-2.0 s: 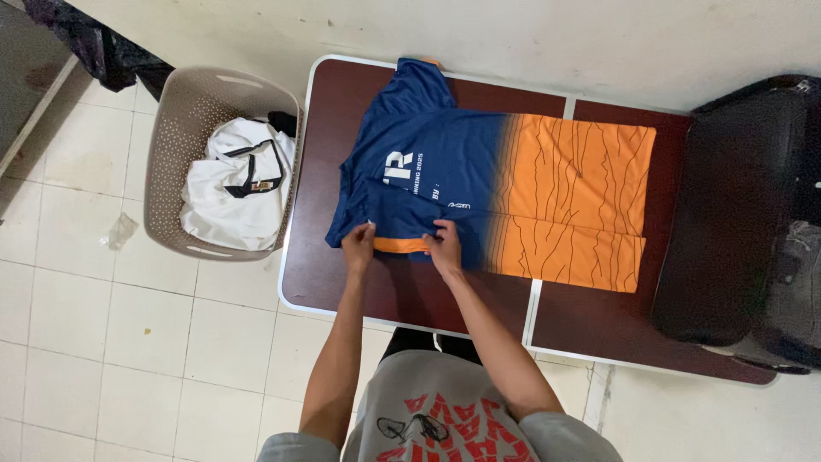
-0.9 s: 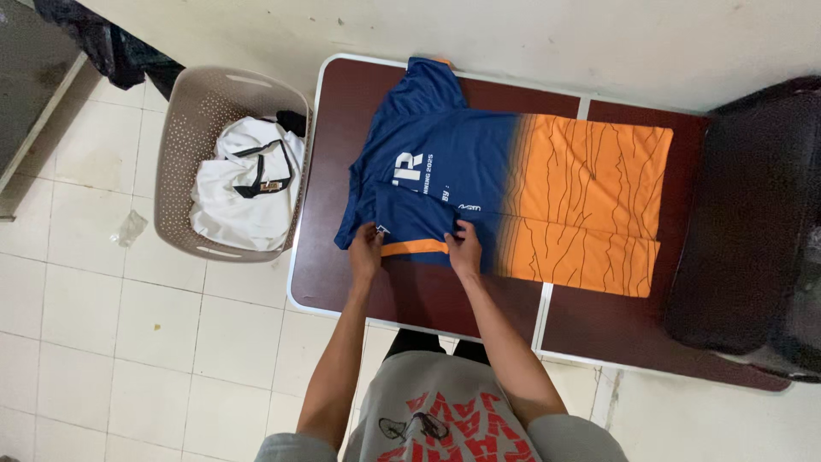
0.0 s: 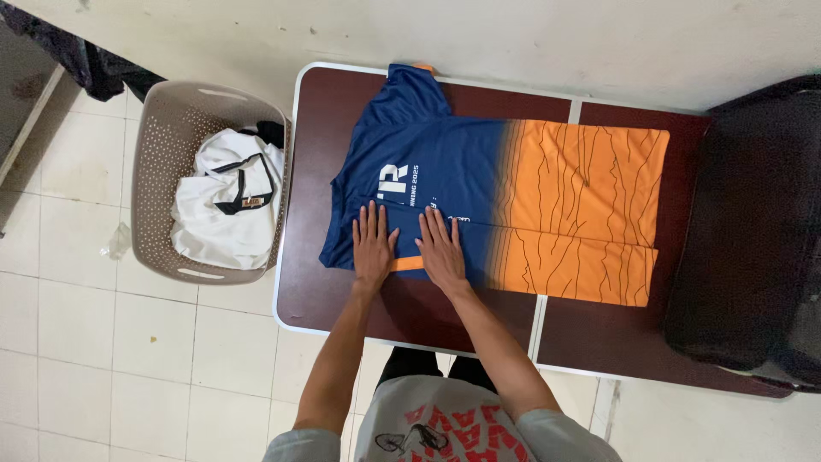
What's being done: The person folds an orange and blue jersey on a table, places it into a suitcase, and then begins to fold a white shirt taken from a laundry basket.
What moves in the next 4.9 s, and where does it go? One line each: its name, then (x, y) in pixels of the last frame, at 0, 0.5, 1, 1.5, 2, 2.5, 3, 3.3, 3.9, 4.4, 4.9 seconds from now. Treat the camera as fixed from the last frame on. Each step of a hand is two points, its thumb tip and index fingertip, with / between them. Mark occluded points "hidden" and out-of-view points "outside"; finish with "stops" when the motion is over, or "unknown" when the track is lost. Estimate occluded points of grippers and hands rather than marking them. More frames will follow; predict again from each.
orange and blue jersey: (494, 205) (494, 206) (486, 206) (492, 205) (488, 203) (485, 202) (501, 198) (496, 193) (485, 193) (503, 189) (498, 213)
left hand: (397, 230)/(380, 207) (395, 233)/(371, 207) (419, 239)/(391, 219) (420, 240)/(391, 220) (477, 264)/(468, 237) (495, 273)/(482, 245) (494, 230)/(491, 212) (423, 112)/(427, 94) (412, 90)/(408, 68) (422, 113)/(417, 96) (407, 198)/(415, 180)
right hand: (417, 241)/(423, 214) (415, 245)/(423, 217) (503, 258)/(519, 237) (555, 256)/(564, 232) (563, 262)/(575, 240) (583, 264)/(595, 240) (613, 224)/(627, 208) (621, 160)/(637, 137) (630, 131)/(629, 126) (643, 147)/(643, 140) (637, 213)/(640, 202)

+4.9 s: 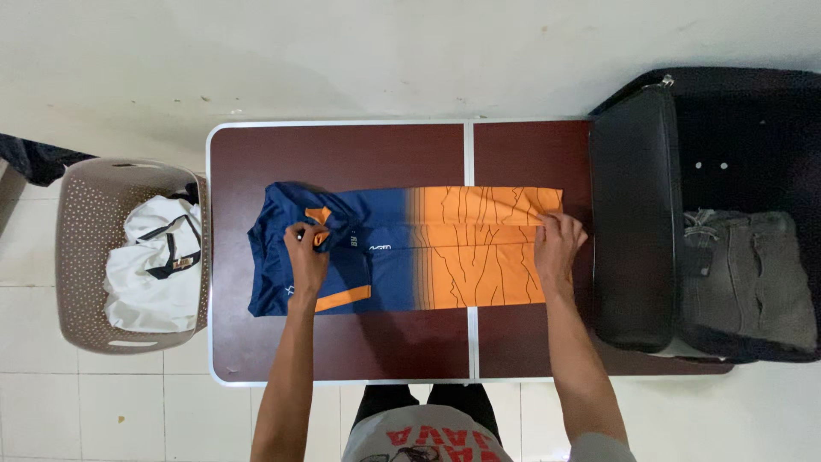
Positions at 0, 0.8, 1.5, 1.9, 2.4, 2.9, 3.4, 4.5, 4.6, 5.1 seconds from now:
orange and blue jersey: (409, 248) (411, 249) (414, 257) stops
left hand: (322, 246)/(324, 229) (305, 226)/(297, 228) (299, 251)/(298, 253) (287, 265)/(269, 259) (277, 230)/(272, 239) (258, 255)/(260, 262) (296, 272)/(290, 274) (255, 235)/(253, 235) (254, 227)/(251, 230) (250, 220)/(250, 227)
right hand: (540, 228)/(540, 217) (548, 216)/(545, 223) (555, 242)/(556, 240) (547, 250)/(551, 250) (438, 261)/(446, 252) (327, 293)/(331, 270) (337, 302)/(335, 295) (440, 258)/(441, 249) stops

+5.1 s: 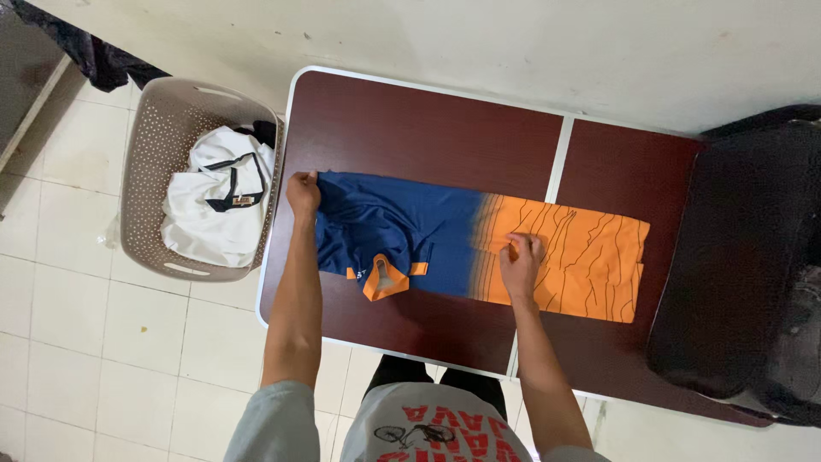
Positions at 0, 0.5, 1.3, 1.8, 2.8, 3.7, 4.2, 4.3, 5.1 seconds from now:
left hand: (315, 167)/(312, 174) (326, 166)/(318, 169) (389, 183)/(386, 180) (460, 219)/(447, 200) (472, 218)/(453, 192) (515, 230)/(511, 208) (534, 238)/(505, 200) (534, 238)/(506, 200) (517, 230)/(501, 201)
right hand: (505, 247)/(509, 237) (505, 248)/(510, 237) (507, 245)/(512, 237) (613, 245)/(618, 242) (649, 220)/(650, 218) (603, 257)/(616, 247) (604, 254)/(628, 236) (590, 246)/(614, 225) (603, 229)/(617, 212)

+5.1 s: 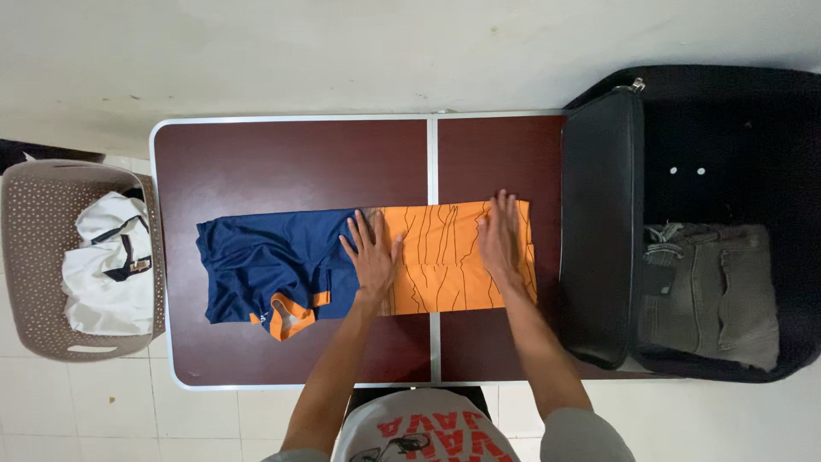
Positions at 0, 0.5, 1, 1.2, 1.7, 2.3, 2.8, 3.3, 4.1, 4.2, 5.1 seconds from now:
left hand: (399, 238)/(377, 213) (413, 239)/(398, 219) (399, 232)/(369, 208) (423, 240)/(399, 213) (388, 230)/(362, 209) (321, 227)/(295, 212) (267, 221)/(265, 209) (222, 222)/(218, 218) (202, 217)/(201, 222) (199, 215)/(199, 222) (214, 213)/(208, 214)
right hand: (483, 217)/(494, 197) (487, 224)/(497, 208) (487, 225)/(511, 202) (471, 227)/(489, 203) (467, 227)/(479, 203) (447, 234)/(461, 210) (445, 238)/(461, 211) (435, 238)/(451, 214) stops

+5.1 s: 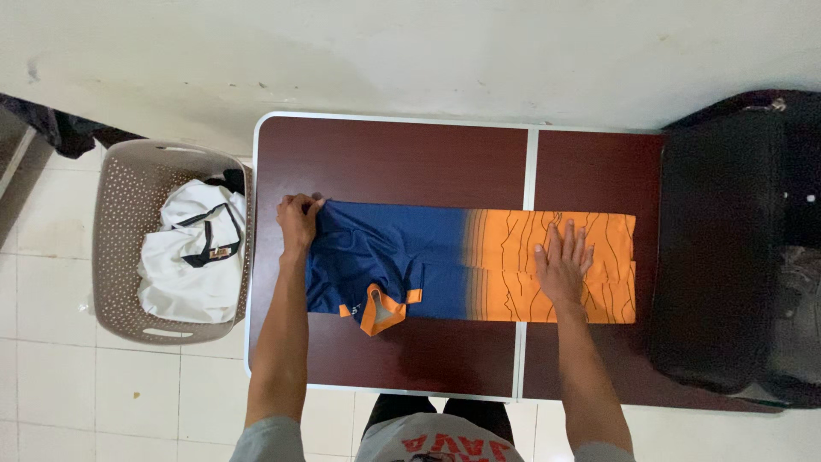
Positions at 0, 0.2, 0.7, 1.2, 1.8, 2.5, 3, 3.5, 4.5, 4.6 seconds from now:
left hand: (320, 202)/(313, 202) (318, 196)/(308, 200) (343, 209)/(340, 210) (458, 232)/(435, 215) (379, 218)/(346, 204) (322, 208)/(315, 201) (310, 206)/(304, 207) (383, 303)/(370, 299) (378, 315)/(362, 290) (378, 315)/(363, 284)
right hand: (538, 247)/(554, 225) (537, 247)/(553, 225) (533, 245)/(551, 223) (474, 245)/(486, 220) (568, 234)/(582, 212) (573, 234)/(587, 213) (570, 234)/(589, 213) (422, 292)/(423, 280) (435, 277)/(431, 272) (433, 275)/(430, 271)

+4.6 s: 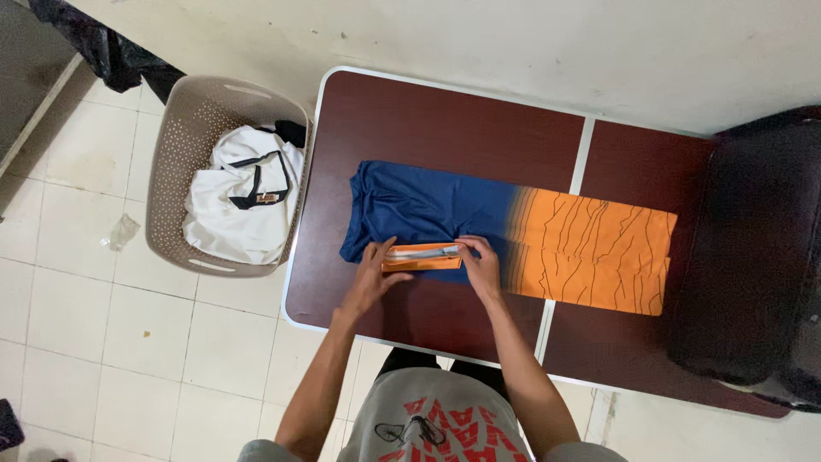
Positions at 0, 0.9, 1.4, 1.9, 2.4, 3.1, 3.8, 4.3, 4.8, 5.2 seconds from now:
left hand: (403, 275)/(393, 243) (389, 238)/(379, 232) (383, 227)/(377, 227) (390, 222)/(383, 224) (391, 215)/(389, 218) (389, 226)/(382, 221) (353, 173)/(357, 167) (366, 165)/(361, 161) stops
right hand: (460, 245)/(457, 241) (439, 238)/(459, 228) (450, 224)/(454, 221) (454, 220)/(452, 219) (452, 223)/(453, 219) (451, 224)/(459, 216) (437, 228)/(444, 208) (435, 226)/(441, 208) (462, 218)/(468, 210) (492, 196)/(499, 186)

